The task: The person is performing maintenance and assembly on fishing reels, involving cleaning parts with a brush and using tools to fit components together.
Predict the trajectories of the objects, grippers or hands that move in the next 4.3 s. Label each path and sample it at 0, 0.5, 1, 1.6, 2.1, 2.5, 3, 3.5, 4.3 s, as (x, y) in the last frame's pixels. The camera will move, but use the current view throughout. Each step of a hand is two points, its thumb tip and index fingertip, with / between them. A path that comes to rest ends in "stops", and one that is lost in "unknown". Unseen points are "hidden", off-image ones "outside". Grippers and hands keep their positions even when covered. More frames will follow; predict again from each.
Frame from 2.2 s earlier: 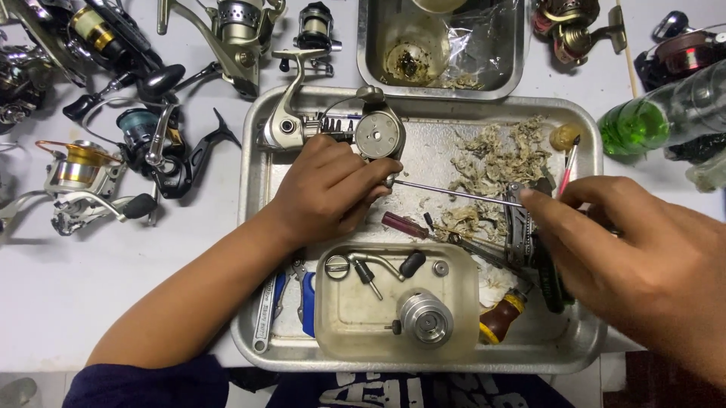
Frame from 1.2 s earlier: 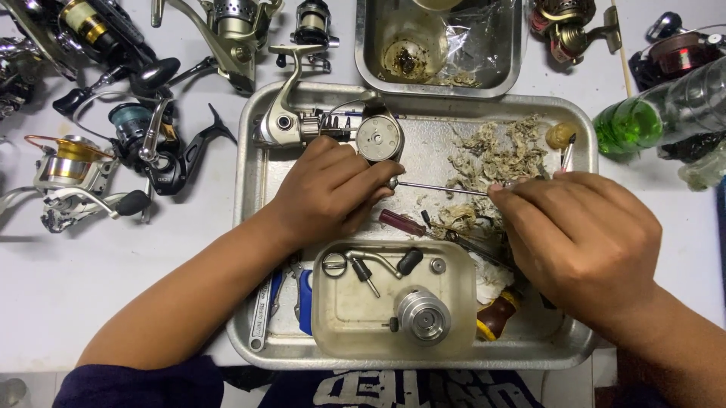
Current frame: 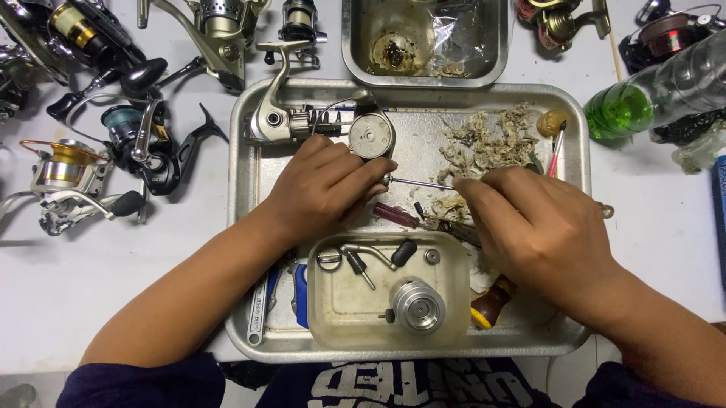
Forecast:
silver reel rotor with bail wire: (370, 136) (372, 138) (371, 139) (358, 111) (362, 83) (338, 90) (356, 78) (419, 105) (430, 114)
long screwdriver with clear and red handle: (453, 188) (446, 187) (502, 199) (497, 158) (537, 142) (516, 131) hidden hidden (556, 224)
tiny dark screw: hidden hidden hidden (397, 189) (440, 165) (400, 161) (403, 162) hidden hidden
left hand: (386, 181)/(388, 164) (385, 183)/(389, 164) (384, 182)/(388, 165) (387, 152)/(383, 137) (394, 137)/(389, 110) (360, 143)/(362, 110) (374, 132)/(379, 104) (421, 153)/(430, 135) (410, 148)/(414, 118)
right hand: (466, 186)/(467, 182) (458, 181)/(458, 184) (435, 193)/(432, 177) (391, 160)/(392, 157) (428, 142)/(427, 137) (403, 153)/(404, 150) (441, 175)/(439, 172) (424, 188)/(426, 94) (427, 158)/(429, 121)

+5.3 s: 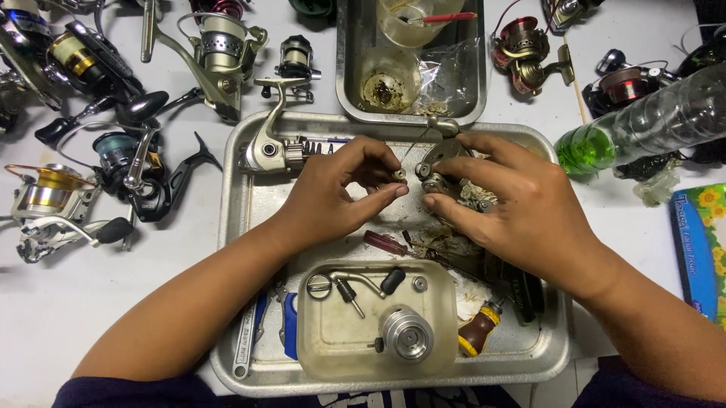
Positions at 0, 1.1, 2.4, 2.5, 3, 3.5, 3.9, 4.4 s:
silver reel rotor with bail wire: (445, 164) (445, 165) (460, 185) (463, 186) (472, 191) (476, 195) (462, 198) (469, 181)
small metal line roller: (399, 175) (397, 174) (389, 157) (392, 165) (372, 175) hidden hidden hidden
left hand: (405, 196)/(397, 168) (398, 183)/(405, 172) (383, 161)/(385, 164) (386, 169)/(385, 166) (369, 186)/(372, 171) (361, 181)/(357, 178) (357, 194)/(351, 189) (412, 226)/(419, 194)
right hand: (433, 203)/(442, 168) (434, 203)/(442, 169) (475, 195)/(478, 171) (478, 197)/(481, 172) (489, 205)/(493, 177) (492, 210)/(496, 182) (478, 208)/(483, 178) (465, 217)/(481, 183)

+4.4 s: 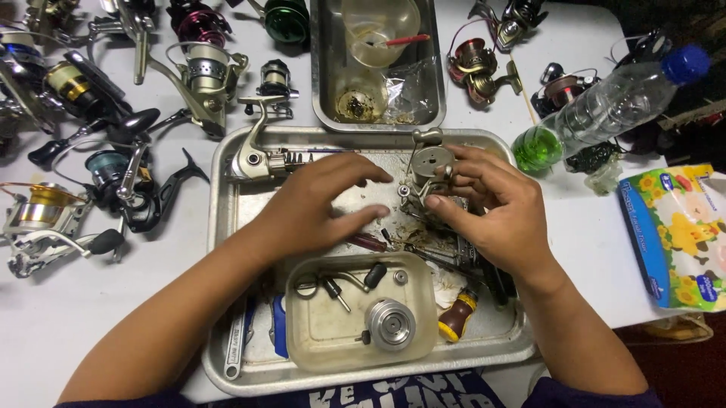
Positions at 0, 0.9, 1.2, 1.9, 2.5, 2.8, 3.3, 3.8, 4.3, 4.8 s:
silver reel rotor with bail wire: (431, 170) (427, 200) (414, 206) (407, 222) (402, 227) (399, 232) (389, 234) (377, 229) stops
left hand: (385, 212)/(389, 183) (433, 217)/(439, 182) (404, 163)/(410, 138) (386, 170)/(401, 169) (390, 172)/(394, 179) (388, 174)/(392, 183) (387, 181)/(390, 177) (381, 182)/(385, 180) (376, 192)/(383, 185) (376, 186)/(381, 181)
right hand: (431, 202)/(442, 172) (455, 190)/(442, 173) (454, 184)/(425, 178) (435, 188)/(398, 199) (426, 191)/(391, 203) (423, 200)/(392, 202) (424, 207)/(399, 200) (404, 212)/(388, 204) stops

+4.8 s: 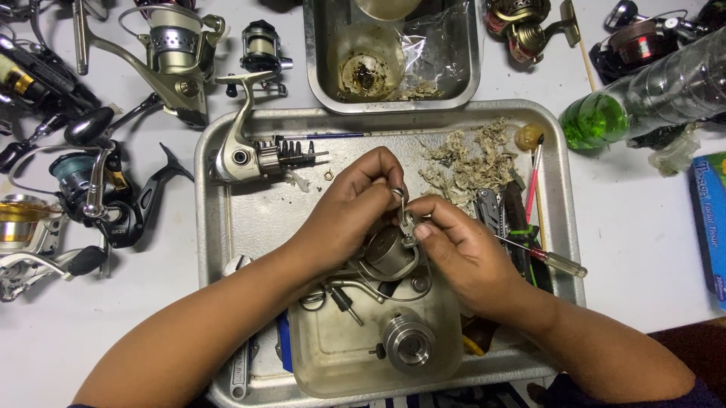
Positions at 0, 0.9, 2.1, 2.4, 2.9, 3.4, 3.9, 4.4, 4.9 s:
silver reel rotor with bail wire: (389, 250) (417, 240) (395, 153) (370, 127) (311, 92) (279, 51) outside outside outside
small red-handled cleaning brush: outside outside outside outside outside outside outside outside (427, 20)
small brass washer: (397, 193) (382, 142) hidden hidden hidden hidden (328, 177) stops
left hand: (389, 196)/(397, 189) (372, 137)/(383, 153) (398, 188)/(383, 123) (369, 158)/(357, 98) (304, 108)/(294, 59) (272, 57)/(261, 9) outside outside outside
right hand: (431, 227)/(403, 218) (451, 203)/(412, 206) (440, 196)/(433, 163) (460, 204)/(468, 147) (522, 228)/(512, 218) (474, 30)/outside outside outside (449, 11)/(448, 1)

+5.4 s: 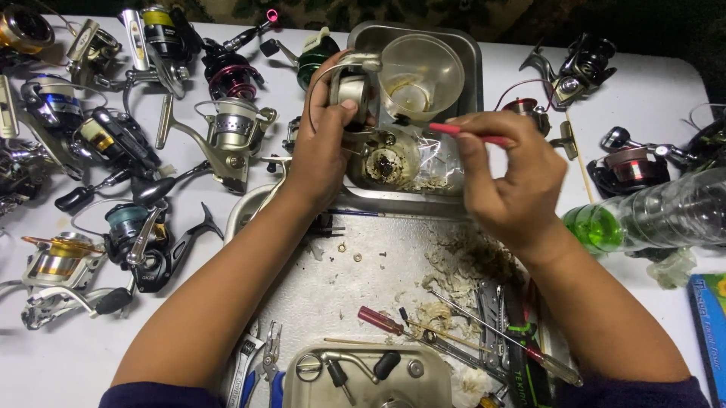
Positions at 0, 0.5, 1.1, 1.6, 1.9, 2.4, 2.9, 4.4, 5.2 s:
silver reel rotor with bail wire: (353, 96) (348, 96) (348, 96) (351, 124) (357, 122) (355, 120) (362, 137) (362, 148) (364, 147)
small red-handled cleaning brush: (456, 130) (443, 141) (450, 88) (412, 90) (393, 91) stops
scrap of soiled tissue: hidden hidden hidden hidden (466, 243) (454, 229) (391, 174) (387, 194) (398, 180)
left hand: (351, 102)/(348, 55) (349, 100)/(342, 64) (350, 101)/(344, 66) (340, 99)/(338, 103) (341, 93)/(342, 91) (351, 128)/(344, 85) (365, 148)/(359, 98) (351, 163)/(349, 110) (351, 154)/(363, 104)
right hand: (461, 140)/(465, 134) (448, 147)/(451, 139) (451, 96)/(454, 85) (510, 164)/(501, 163) (468, 245)/(462, 231) (463, 235)/(443, 216) (402, 186)/(399, 172) (394, 207)/(394, 189) (412, 188)/(411, 185)

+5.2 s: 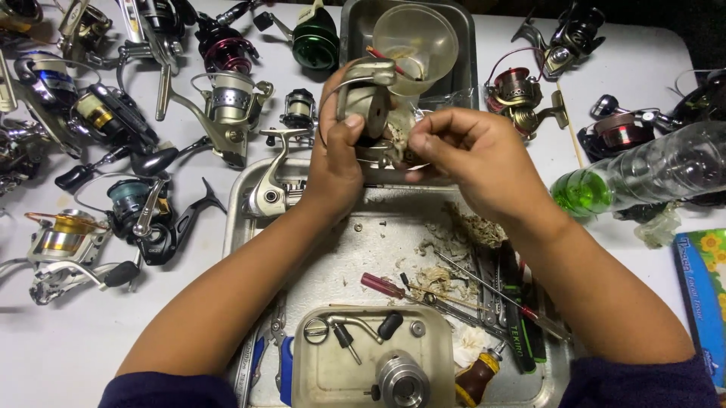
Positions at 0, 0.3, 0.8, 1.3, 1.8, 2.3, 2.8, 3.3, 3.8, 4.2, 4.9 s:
silver reel rotor with bail wire: (365, 110) (367, 112) (374, 112) (367, 105) (364, 105) (363, 109) (357, 103) (350, 102) (361, 113) (369, 111) (371, 106)
scrap of soiled tissue: (399, 141) (399, 141) (395, 133) (387, 135) (388, 135) (387, 133) (385, 130) (423, 127) (417, 142) (404, 148) (429, 143)
left hand: (353, 115)/(363, 68) (362, 122)/(364, 66) (370, 123)/(368, 68) (365, 118)/(358, 66) (363, 116)/(347, 69) (360, 124)/(336, 82) (360, 115)/(336, 76) (350, 110)/(336, 71) (355, 118)/(345, 82) (362, 112)/(368, 82) (370, 110)/(370, 72)
right hand: (413, 147)/(411, 146) (404, 161)/(401, 129) (408, 150)/(397, 140) (396, 149)/(388, 144) (396, 136)/(390, 136) (398, 131)/(390, 133) (398, 126)/(391, 124) (431, 131)/(428, 116) (425, 150)/(421, 137) (413, 155)/(415, 147) (438, 146)/(433, 134)

